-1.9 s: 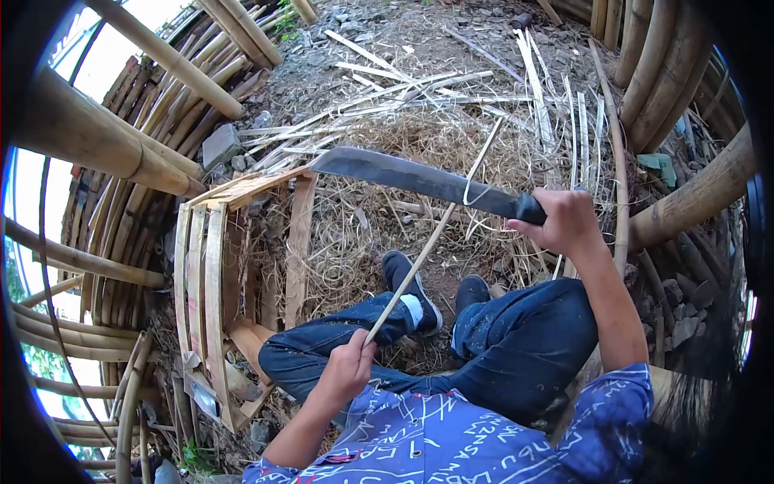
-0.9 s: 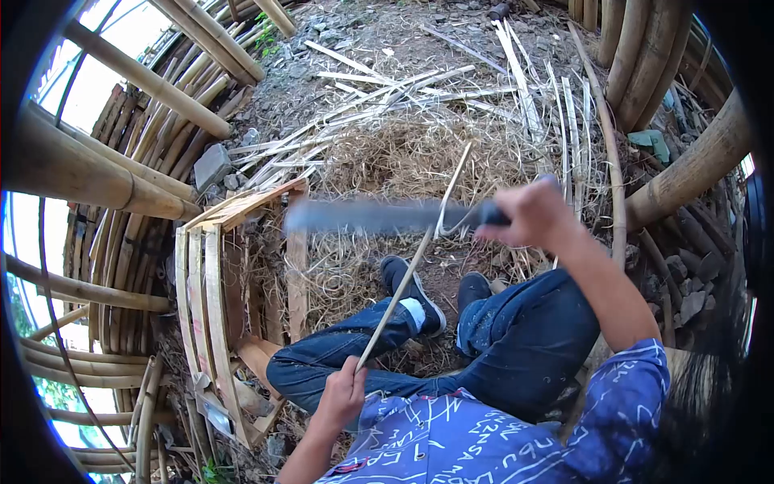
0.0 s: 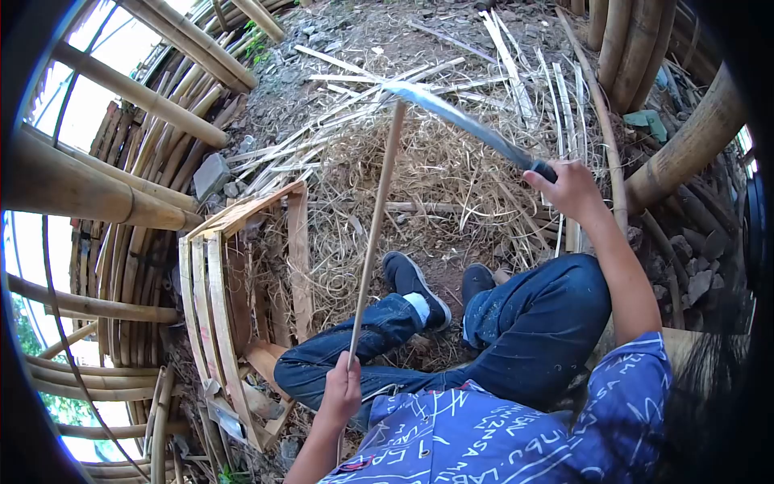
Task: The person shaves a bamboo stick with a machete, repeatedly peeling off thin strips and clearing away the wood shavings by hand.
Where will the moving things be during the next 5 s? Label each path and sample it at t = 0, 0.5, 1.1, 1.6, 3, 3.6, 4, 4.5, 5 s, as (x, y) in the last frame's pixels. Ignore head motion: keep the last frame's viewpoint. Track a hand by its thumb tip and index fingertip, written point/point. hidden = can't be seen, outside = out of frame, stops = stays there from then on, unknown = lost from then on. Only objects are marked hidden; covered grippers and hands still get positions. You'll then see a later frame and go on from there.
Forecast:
machete with black handle: (481, 131) (528, 96) (407, 123) (398, 253) (446, 129) (518, 124) (533, 116) (398, 222) (496, 98)
long flat bamboo stick: (365, 278) (386, 247) (419, 235) (423, 233) (410, 265) (412, 252) (411, 227) (415, 239) (405, 256)
left hand: (356, 358)/(357, 366) (375, 327)/(380, 337) (400, 300)/(409, 321) (406, 305)/(414, 317) (381, 343)/(389, 353) (387, 328)/(398, 337) (401, 296)/(406, 315) (402, 299)/(411, 311) (387, 333)/(392, 344)
right hand: (525, 173)/(550, 180) (545, 133)/(546, 169) (497, 201)/(514, 200) (474, 256)/(504, 221) (507, 175)/(530, 173) (532, 135)/(540, 169) (539, 164)/(541, 175) (474, 235)/(497, 207) (530, 149)/(549, 167)

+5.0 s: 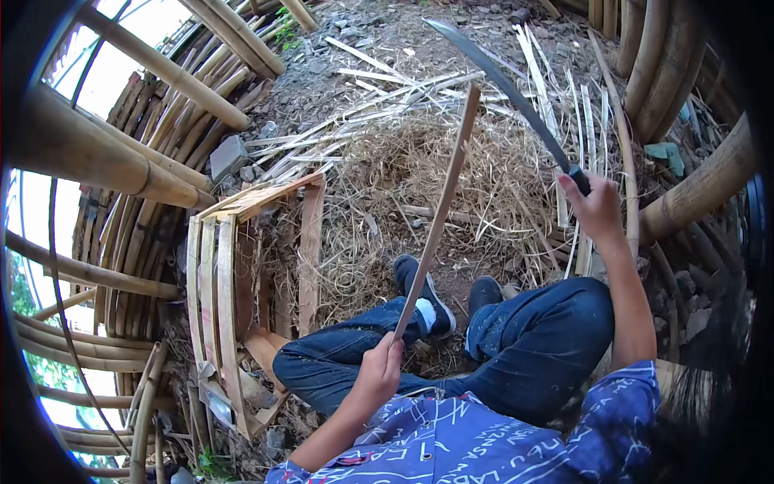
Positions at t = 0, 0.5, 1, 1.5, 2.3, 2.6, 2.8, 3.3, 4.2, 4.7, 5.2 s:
machete with black handle: (532, 117) (417, 213) (475, 145) (446, 131) (485, 133) (461, 154) (429, 213) (459, 185) (557, 106) (419, 237) (507, 147)
long flat bamboo stick: (424, 263) (436, 239) (443, 254) (436, 252) (429, 259) (423, 256) (433, 253) (436, 274) (423, 252) (424, 259) (411, 265)
left hand: (398, 337)/(401, 348) (412, 305)/(409, 312) (409, 324)/(407, 331) (400, 322)/(396, 328) (393, 327)/(388, 334) (394, 326)/(392, 334) (399, 324)/(397, 331) (395, 345)/(391, 353) (394, 326)/(388, 333) (403, 317)/(399, 322) (389, 344)/(385, 350)
right hand: (560, 173)/(573, 191) (494, 245)/(526, 226) (532, 197)/(555, 197) (526, 214)/(550, 202) (543, 190)/(567, 192) (529, 210)/(558, 206) (505, 239)/(537, 218) (527, 222)/(558, 209) (571, 165)/(568, 191) (487, 256)/(519, 235) (542, 191)/(564, 203)

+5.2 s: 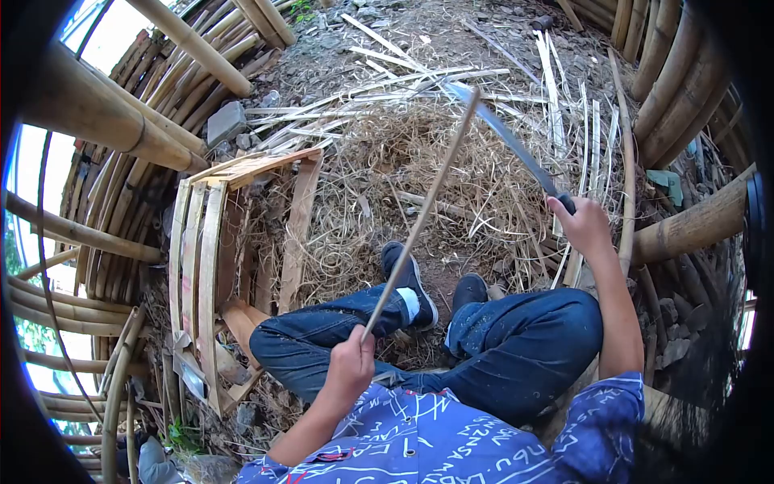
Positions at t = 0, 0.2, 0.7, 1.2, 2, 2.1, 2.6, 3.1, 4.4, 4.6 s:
machete with black handle: (518, 148) (504, 146) (574, 129) (378, 217) (410, 235) (412, 224) (454, 178) (595, 176) (269, 333) (269, 308)
long flat bamboo stick: (404, 254) (416, 240) (418, 238) (412, 249) (417, 259) (414, 254) (385, 276) (295, 303) (295, 347) (294, 338)
left hand: (373, 332)/(368, 338) (377, 309)/(371, 321) (376, 298)/(379, 318) (399, 296)/(388, 312) (399, 291)/(395, 310) (395, 297)/(390, 314) (351, 325)/(343, 336) (279, 364)/(281, 370) (291, 379)/(288, 388) (290, 379)/(290, 389)
right hand: (546, 197)/(566, 213) (542, 196)/(563, 212) (587, 175)/(583, 206) (473, 271)/(499, 240) (478, 262)/(510, 238) (483, 254)/(515, 235) (516, 225)/(547, 216) (584, 180)/(587, 205) (324, 352)/(355, 321) (322, 332)/(356, 301)

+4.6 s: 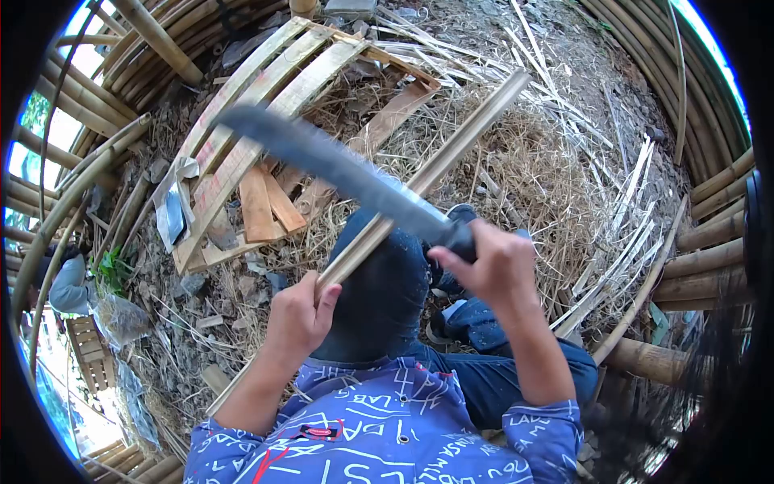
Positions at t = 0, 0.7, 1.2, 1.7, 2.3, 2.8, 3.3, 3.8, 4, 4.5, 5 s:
machete with black handle: (375, 190) (397, 190) (482, 128) (608, 129) (338, 216) (378, 165) (515, 96) (486, 118) (333, 204) (370, 168) (485, 103)
long flat bamboo stick: (369, 237) (394, 250) (385, 237) (380, 228) (384, 214) (368, 219) (372, 214) (370, 208) (372, 201) (362, 207) (360, 211)
left hand: (338, 281)/(320, 291) (362, 284)/(333, 293) (354, 274)/(327, 283) (345, 270)/(323, 277) (355, 255)/(333, 280) (349, 253)/(330, 278) (346, 253)/(326, 280) (349, 245)/(326, 279) (346, 246)/(323, 280) (343, 241)/(325, 272) (339, 241)/(322, 272)
right hand: (431, 251)/(475, 241) (447, 253)/(487, 246) (514, 194)/(539, 203) (609, 165)/(604, 196) (394, 265)/(431, 251) (435, 222)/(471, 212) (535, 155)/(546, 178) (503, 195)/(508, 210) (399, 251)/(430, 234) (430, 215)/(465, 207) (516, 164)/(534, 176)

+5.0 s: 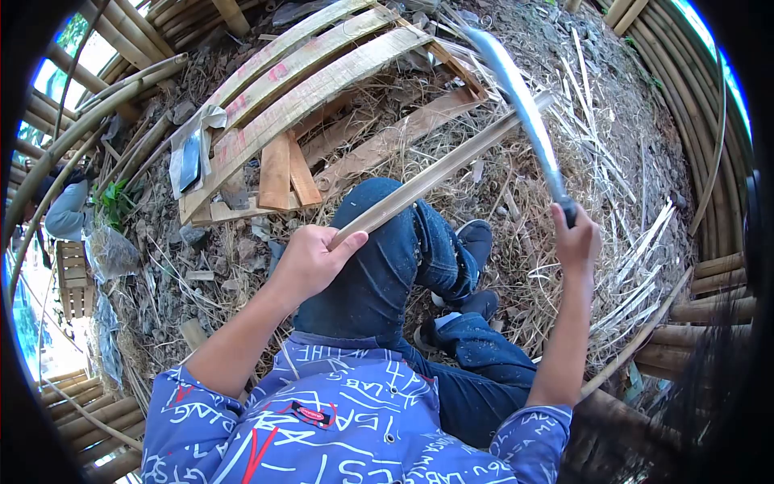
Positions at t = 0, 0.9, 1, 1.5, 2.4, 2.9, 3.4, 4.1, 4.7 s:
machete with black handle: (536, 131) (364, 192) (398, 165) (517, 127) (609, 136) (538, 199) (375, 188) (441, 185) (439, 180)
long flat bamboo stick: (389, 207) (399, 196) (390, 201) (392, 202) (398, 204) (398, 199) (405, 196) (393, 208) (400, 209)
right hand: (551, 199)/(563, 215) (418, 249)/(455, 244) (444, 233)/(477, 233) (535, 192)/(549, 201) (606, 185)/(597, 212) (532, 213)/(518, 226) (431, 245)/(468, 242) (491, 244)/(525, 237) (485, 251)/(519, 244)

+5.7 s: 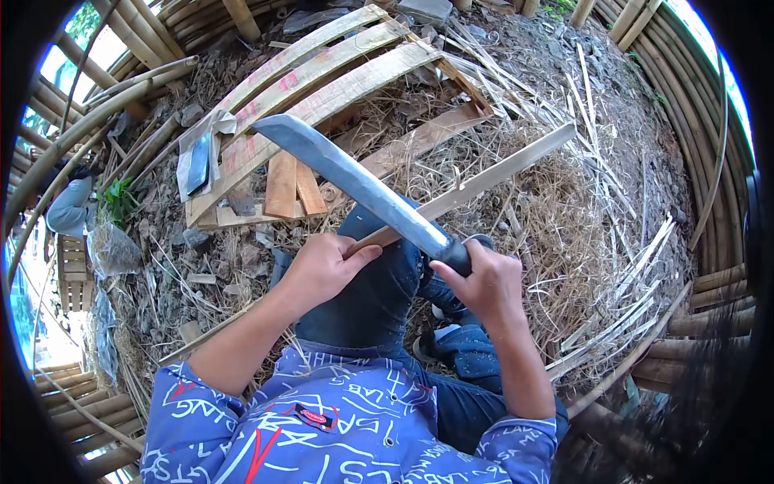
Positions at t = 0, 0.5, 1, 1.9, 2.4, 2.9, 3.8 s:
machete with black handle: (381, 200) (410, 203) (465, 167) (451, 195) (527, 147) (446, 160) (500, 164)
long flat bamboo stick: (399, 227) (395, 227) (401, 223) (407, 221) (415, 214) (404, 213) (394, 211)
right hand: (434, 262)/(470, 258) (467, 252)/(498, 247) (497, 231)/(521, 233) (506, 241)/(534, 238) (549, 209)/(565, 222) (488, 251)/(509, 252) (531, 232)/(552, 237)

